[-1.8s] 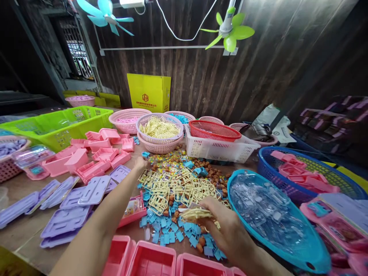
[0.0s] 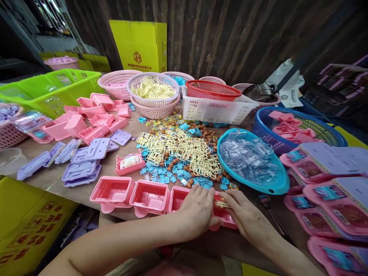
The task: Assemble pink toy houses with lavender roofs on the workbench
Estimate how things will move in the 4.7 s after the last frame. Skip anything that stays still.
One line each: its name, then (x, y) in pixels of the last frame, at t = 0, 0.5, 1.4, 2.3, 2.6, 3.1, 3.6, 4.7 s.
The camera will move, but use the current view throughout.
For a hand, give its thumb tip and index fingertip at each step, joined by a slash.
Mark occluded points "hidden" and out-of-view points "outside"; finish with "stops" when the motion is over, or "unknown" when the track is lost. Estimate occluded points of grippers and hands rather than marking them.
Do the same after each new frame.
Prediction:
stack of cream plastic lattice frames: hidden hidden hidden (177, 135) (183, 131) (205, 125) (222, 128) (149, 137)
left hand: (223, 222)/(214, 191) (221, 222)/(213, 190) (171, 148)/(169, 147) (178, 136)/(178, 140) (147, 139)/(149, 140) (160, 140)/(160, 138) (174, 138)/(171, 140) (141, 137)/(146, 137)
right hand: (228, 208)/(215, 197) (228, 205)/(223, 205) (193, 161)/(192, 149) (180, 140)/(177, 141) (188, 132)/(184, 131) (205, 124)/(207, 125) (220, 126)/(222, 124) (153, 142)/(147, 144)

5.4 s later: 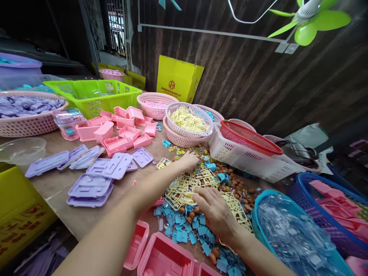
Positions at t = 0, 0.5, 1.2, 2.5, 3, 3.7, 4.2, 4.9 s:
stack of cream plastic lattice frames: (194, 196) (209, 180) (200, 186) (197, 226) outside outside outside outside
left hand: (195, 165)/(200, 165) (193, 160)/(194, 160) (204, 177)/(204, 177) (149, 188)/(145, 187) (201, 252)/(202, 256) outside outside (199, 201)/(200, 189)
right hand: (202, 202)/(190, 200) (216, 182)/(213, 177) (209, 185)/(205, 184) (209, 235)/(200, 228) outside outside (250, 245)/(247, 241) (272, 235)/(262, 232)

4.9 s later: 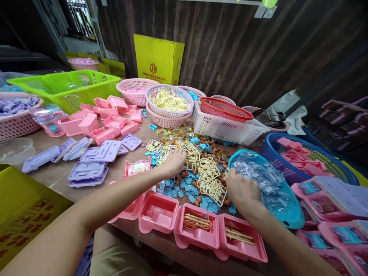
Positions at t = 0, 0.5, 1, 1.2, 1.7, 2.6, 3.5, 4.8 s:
stack of cream plastic lattice frames: hidden (197, 164) (179, 153) (181, 154) (180, 165) (173, 168) (171, 166) (150, 193)
left hand: (184, 167)/(185, 158) (191, 163)/(189, 165) (180, 156)/(184, 154) (164, 150)/(167, 148) (153, 148)/(156, 140) (148, 145)/(150, 146) (154, 145)/(153, 143) (140, 168)/(138, 168)
right hand: (236, 176)/(231, 177) (205, 163)/(204, 168) (181, 153)/(180, 152) (184, 154)/(187, 158) (183, 165)/(182, 168) (177, 172)/(173, 173) (167, 168)/(165, 159) (161, 193)/(148, 179)

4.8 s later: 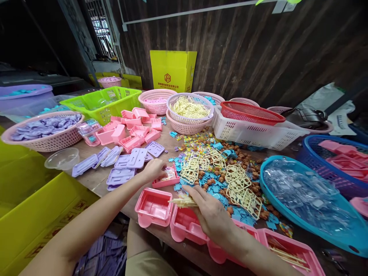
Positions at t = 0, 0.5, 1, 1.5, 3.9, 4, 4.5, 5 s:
stack of cream plastic lattice frames: (185, 202) (191, 201) (188, 218) (200, 213) (193, 211) (195, 214) (198, 220) (196, 219)
small white sticker packet: (166, 174) (166, 167) (187, 197) (176, 192) hidden hidden hidden hidden
left hand: (166, 175)/(164, 175) (167, 166)/(164, 169) (187, 201)/(192, 207) (179, 206)/(185, 207) (184, 208)/(186, 206) (184, 207)/(188, 207) (194, 208)/(195, 208) (189, 215)/(189, 220)
right hand: (196, 202)/(182, 187) (200, 201)/(188, 196) (200, 215)/(189, 214) (212, 213)/(201, 208) unknown

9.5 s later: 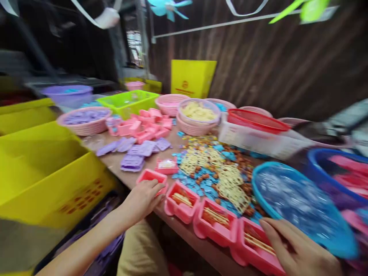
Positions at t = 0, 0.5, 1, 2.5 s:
left hand: (163, 193)/(165, 188) (191, 188)/(197, 184) (185, 161)/(187, 157) (199, 169)/(194, 174)
right hand: (264, 234)/(262, 225) (244, 207)/(241, 199) (253, 197)/(239, 182) (206, 167)/(195, 161)

